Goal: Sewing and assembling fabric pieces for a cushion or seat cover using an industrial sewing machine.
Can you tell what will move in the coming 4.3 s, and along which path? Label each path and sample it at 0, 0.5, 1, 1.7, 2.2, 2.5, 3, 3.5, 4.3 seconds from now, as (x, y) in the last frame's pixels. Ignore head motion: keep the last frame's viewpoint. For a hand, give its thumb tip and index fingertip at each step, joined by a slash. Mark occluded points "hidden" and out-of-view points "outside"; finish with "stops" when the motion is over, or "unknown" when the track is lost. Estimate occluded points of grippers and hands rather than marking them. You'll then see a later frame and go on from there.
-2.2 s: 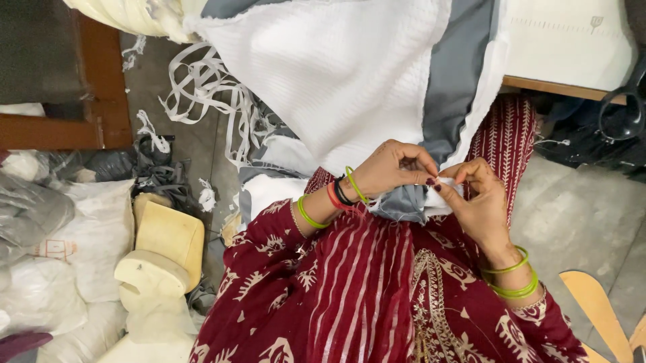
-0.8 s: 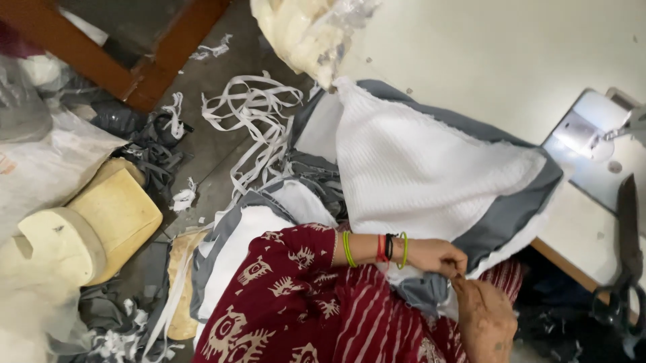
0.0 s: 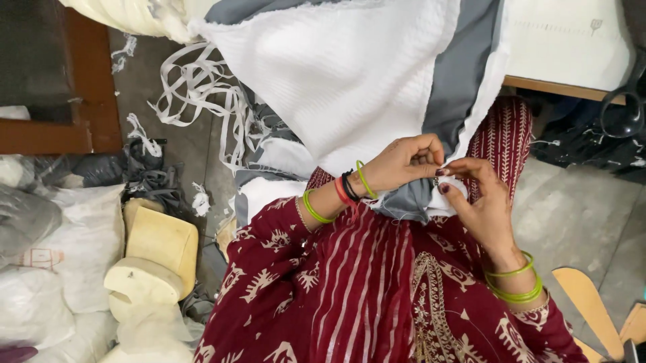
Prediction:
left hand: (440, 173)/(438, 166) (431, 178)/(433, 177) (432, 181)/(435, 180) (438, 182)/(439, 179) (436, 181)/(437, 179) (438, 177)/(439, 174) (441, 173)/(439, 172) (441, 157)/(436, 154) (461, 205)/(466, 188)
right hand: (445, 187)/(454, 166) (442, 188)/(445, 173) (444, 192)/(449, 178) (445, 193)/(456, 185) (440, 192)/(443, 182) (439, 198)/(428, 183) (442, 184)/(441, 178) (446, 197)/(441, 186) (459, 197)/(473, 177)

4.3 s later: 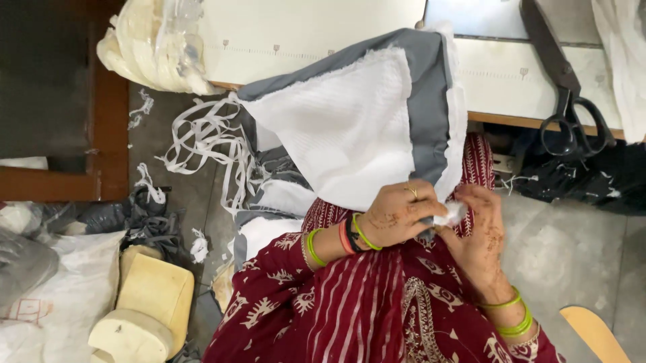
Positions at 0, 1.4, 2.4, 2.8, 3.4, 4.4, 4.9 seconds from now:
white and grey fabric cushion cover: (363, 126) (347, 8) outside (326, 1) (320, 8) (339, 4) outside
left hand: (443, 226)/(445, 210) outside (418, 80)/(435, 70) (424, 83)/(432, 78) (433, 143)/(419, 125) (436, 142)/(427, 139) (448, 60)/(476, 48)
right hand: (443, 220)/(452, 200) (451, 139)/(469, 112) (451, 148)/(456, 132) (448, 146)/(456, 134) (430, 158)/(424, 144) (422, 129)/(407, 126) (419, 116)/(416, 99)

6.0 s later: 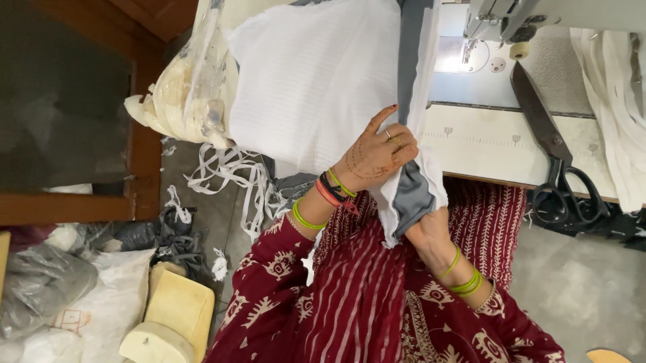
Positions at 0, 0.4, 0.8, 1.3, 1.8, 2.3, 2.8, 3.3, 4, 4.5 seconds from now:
white and grey fabric cushion cover: (338, 91) (337, 93) (338, 92) (337, 93) (340, 92) (345, 91) (370, 101) (351, 97) (349, 71) (356, 64)
left hand: (407, 150)/(409, 152) (417, 166)/(431, 156) (419, 144)/(422, 142) (419, 149)/(415, 154) (427, 209)/(445, 194) (434, 214)/(449, 206) (462, 247)/(475, 244) (358, 70)/(344, 35) (352, 8)/outside unknown
right hand: (427, 176)/(411, 164) (433, 170)/(422, 155) (420, 171)/(417, 155) (431, 188)/(423, 172) (412, 194)/(415, 187) (411, 205)/(415, 196) (445, 195)/(449, 193) (429, 212)/(419, 207) (436, 213)/(436, 197) (443, 200)/(461, 163)

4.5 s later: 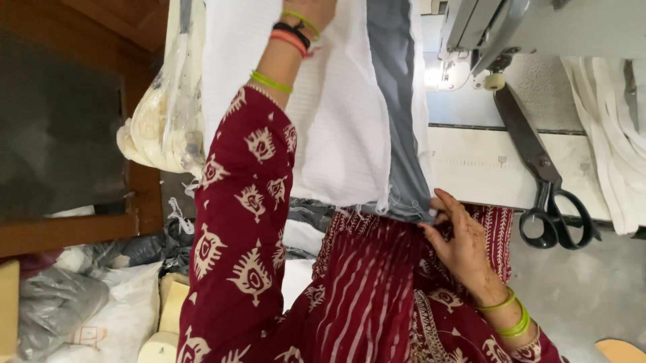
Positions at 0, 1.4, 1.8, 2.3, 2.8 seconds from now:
white and grey fabric cushion cover: (323, 91) (302, 94) (303, 93) (305, 92) (303, 87)
right hand: (421, 226)/(436, 190) (416, 157)/(422, 153) (405, 161)/(420, 151) (417, 153)/(424, 152) (424, 150)/(430, 150)

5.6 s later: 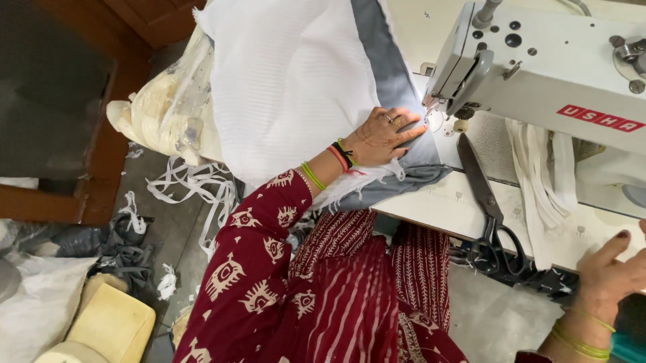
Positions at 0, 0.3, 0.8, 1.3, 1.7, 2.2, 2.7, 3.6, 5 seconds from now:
white and grey fabric cushion cover: (308, 91) (308, 94) (308, 96) (306, 97) (305, 96) (305, 94) (304, 96) (305, 95) (327, 82)
left hand: (404, 154)/(426, 129) (404, 155)/(425, 132) (404, 155)/(425, 132) (405, 155)/(425, 131) (406, 155)/(425, 131) (406, 156)/(426, 133) (406, 154)/(425, 131) (404, 144)/(420, 125) (325, 139)/(303, 106)

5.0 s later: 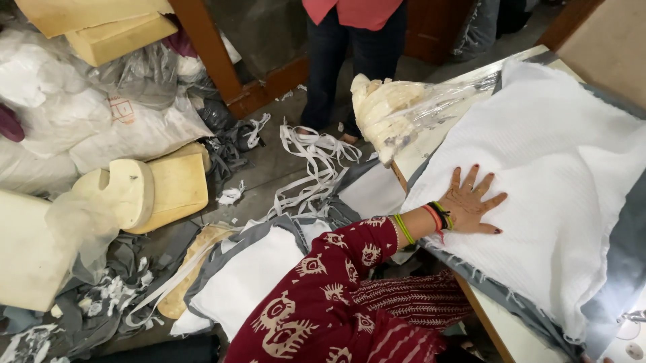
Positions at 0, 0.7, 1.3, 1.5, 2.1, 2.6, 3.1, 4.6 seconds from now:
white and grey fabric cushion cover: (540, 197) (554, 179) (568, 201) (562, 197) (562, 192) (559, 195) (560, 195) (566, 194)
left hand: (499, 233)/(505, 194) (511, 203)/(527, 174) (590, 329)/(610, 326) (580, 332)/(614, 317) (575, 336)/(613, 318) (580, 335)/(616, 315) (570, 327)/(588, 327) (573, 322)/(587, 317)
right hand: (593, 346)/(602, 335) (556, 351)/(568, 336) (570, 360)/(582, 345) (566, 359)/(577, 344) (562, 359)/(570, 343) (567, 360)/(577, 341) outside/(597, 350) (560, 355)/(572, 337)

